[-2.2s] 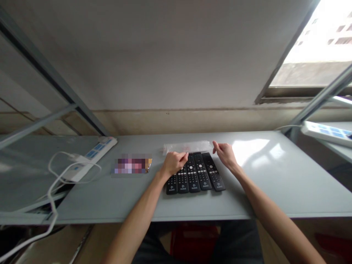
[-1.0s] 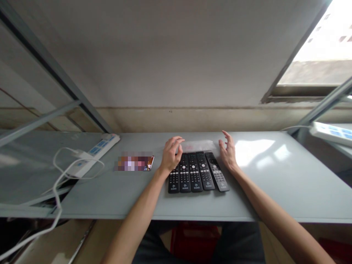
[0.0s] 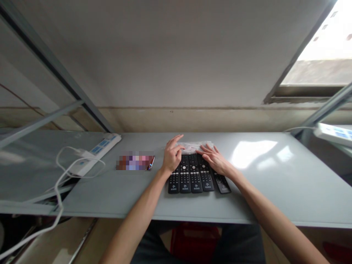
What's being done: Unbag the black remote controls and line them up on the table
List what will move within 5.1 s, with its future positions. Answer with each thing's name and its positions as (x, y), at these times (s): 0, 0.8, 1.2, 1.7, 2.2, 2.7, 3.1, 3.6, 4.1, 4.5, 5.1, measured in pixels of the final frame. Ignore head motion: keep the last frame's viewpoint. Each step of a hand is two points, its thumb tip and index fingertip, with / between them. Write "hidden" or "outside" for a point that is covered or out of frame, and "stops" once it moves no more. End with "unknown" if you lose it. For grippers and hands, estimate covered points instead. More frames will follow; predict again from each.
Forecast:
clear plastic bag: (193, 147) (194, 140) (199, 136) (182, 149) (191, 160) (196, 159) (195, 151) (192, 148) (188, 149) (188, 150) (180, 153)
left hand: (179, 149)/(186, 151) (179, 145)/(183, 137) (181, 146)/(180, 135) (193, 155)/(192, 141) (192, 155)/(196, 139) (184, 150)/(192, 138) (179, 152)/(192, 140) (178, 148)/(188, 138) (187, 150)/(193, 149) (190, 151)/(191, 154) (189, 155)/(196, 148)
right hand: (201, 156)/(195, 151) (212, 146)/(203, 138) (227, 139)/(214, 137) (207, 152)/(197, 144) (197, 164)/(188, 152) (197, 166)/(190, 151) (204, 157)/(207, 144) (210, 150)/(202, 148) (203, 154)/(197, 150) (199, 157)/(197, 159) (196, 164)/(187, 162)

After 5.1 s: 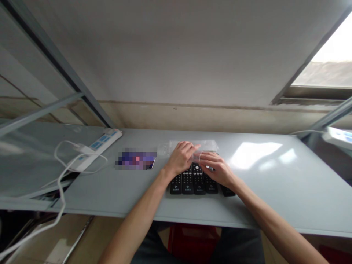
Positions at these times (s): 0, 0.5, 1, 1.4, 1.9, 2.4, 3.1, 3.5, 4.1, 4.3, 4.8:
black remote control: (227, 190) (227, 190) (224, 179) (254, 165) (215, 158) (211, 153) (196, 158) (216, 148) (194, 154) (184, 157) (194, 147)
clear plastic bag: (184, 153) (176, 152) (178, 151) (175, 150) (173, 148) (172, 148) (175, 149) (190, 150) (192, 154) (191, 156) (203, 144)
left hand: (193, 155)/(200, 148) (191, 156)/(195, 153) (193, 154)/(196, 152) (192, 151)/(192, 150) (192, 151)/(192, 150) (193, 152)/(192, 151) (197, 159)/(200, 154) (192, 153)/(197, 142) (191, 155)/(193, 153) (191, 156)/(193, 152) (192, 153)/(192, 146)
right hand: (201, 164)/(192, 162) (214, 167)/(207, 161) (230, 193)/(231, 185) (260, 138)/(256, 147) (230, 143)/(230, 147) (230, 144)/(231, 148) (203, 161)/(210, 155) (232, 143)/(241, 144) (214, 153)/(214, 154) (205, 160)/(201, 156) (217, 148)/(217, 143)

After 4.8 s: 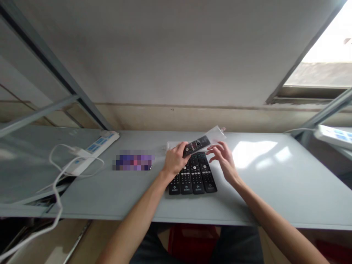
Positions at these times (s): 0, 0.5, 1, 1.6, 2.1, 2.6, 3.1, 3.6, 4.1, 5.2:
black remote control: (191, 147) (245, 152) (247, 157) (250, 163) stops
clear plastic bag: (200, 144) (245, 144) (242, 151) (247, 159) stops
left hand: (190, 153)/(189, 147) (190, 151)/(193, 146) (191, 154)/(192, 149) (188, 154)/(193, 148) (189, 154)/(194, 150) (190, 155)/(194, 148) (191, 152)/(196, 140) (185, 152)/(195, 148) (194, 154)/(198, 152) (186, 144)/(185, 145)
right hand: (214, 148)/(213, 143) (245, 135)/(243, 136) (236, 147)/(236, 138) (206, 154)/(200, 146) (206, 155)/(201, 150) (208, 154)/(202, 149) (207, 158)/(197, 149) (209, 156)/(202, 156) (207, 156)/(207, 145) (211, 152)/(219, 137)

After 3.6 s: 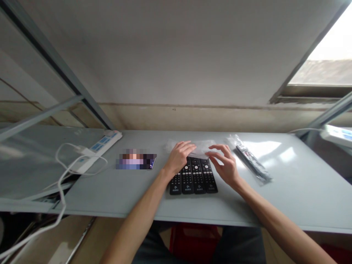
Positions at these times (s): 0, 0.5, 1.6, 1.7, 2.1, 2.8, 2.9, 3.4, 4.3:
clear plastic bag: (196, 150) (194, 150) (202, 147) (195, 141) (164, 133) (169, 141) (169, 142) (184, 137) (186, 141)
left hand: (187, 152)/(197, 148) (196, 154)/(200, 152) (187, 144)/(187, 145) (184, 140)/(181, 141) (175, 136)/(175, 131) (181, 138)/(179, 137) (181, 139)/(179, 137) (183, 140)/(178, 131) (188, 142)/(161, 125)
right hand: (210, 156)/(204, 155) (209, 156)/(209, 145) (213, 152)/(220, 137) (210, 153)/(216, 138) (201, 164)/(194, 159) (195, 174)/(185, 166) (195, 174)/(185, 163) (209, 157)/(203, 145) (212, 152)/(210, 151)

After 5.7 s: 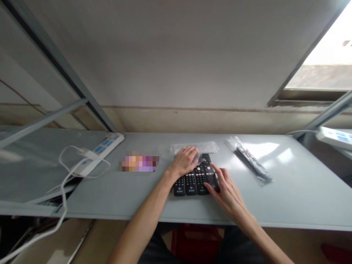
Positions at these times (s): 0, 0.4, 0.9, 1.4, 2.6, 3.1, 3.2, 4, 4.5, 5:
black remote control: (211, 173) (229, 169) (220, 153) (213, 154) (206, 157) (199, 167) (201, 167) (192, 171) (203, 164) (217, 169)
clear plastic bag: (180, 154) (183, 156) (181, 152) (187, 152) (193, 155) (193, 164) (194, 163) (195, 170) (210, 159) (224, 163)
left hand: (197, 159)/(198, 157) (197, 159)/(199, 158) (194, 155)/(196, 152) (195, 159)/(196, 155) (197, 160)/(199, 150) (197, 159)/(197, 154) (198, 160)/(197, 154) (203, 166)/(202, 161) (197, 157)/(198, 151) (208, 170)/(211, 154)
right hand: (209, 181)/(211, 165) (239, 167)/(237, 164) (231, 142)/(229, 149) (219, 150)/(219, 150) (211, 154)/(215, 151) (211, 155)/(218, 154) (212, 155)/(218, 155) (205, 171)/(200, 171) (229, 152)/(227, 146) (221, 152)/(218, 154)

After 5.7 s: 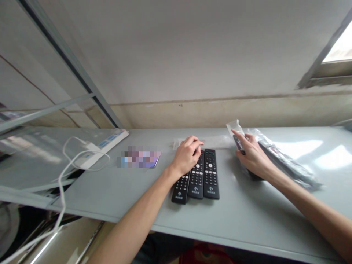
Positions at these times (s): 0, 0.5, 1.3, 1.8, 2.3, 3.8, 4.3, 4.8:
black remote control: (249, 157) (257, 162) stops
clear plastic bag: (244, 148) (252, 157) stops
clear plastic bag: (206, 142) (206, 142) (206, 142) (209, 139) (208, 144) (206, 144) (178, 128) (190, 140)
left hand: (200, 148)/(205, 146) (204, 152)/(204, 145) (202, 152)/(204, 146) (198, 144)/(199, 126) (213, 154)/(214, 133) (203, 151)/(208, 152) (182, 128)/(193, 130) (200, 135)/(196, 125)
right hand: (238, 150)/(232, 130) (230, 155)/(219, 138) (221, 158)/(217, 146) (228, 152)/(217, 140) (231, 151)/(229, 140) (230, 151)/(229, 155) (221, 160)/(212, 151) (219, 163)/(211, 154)

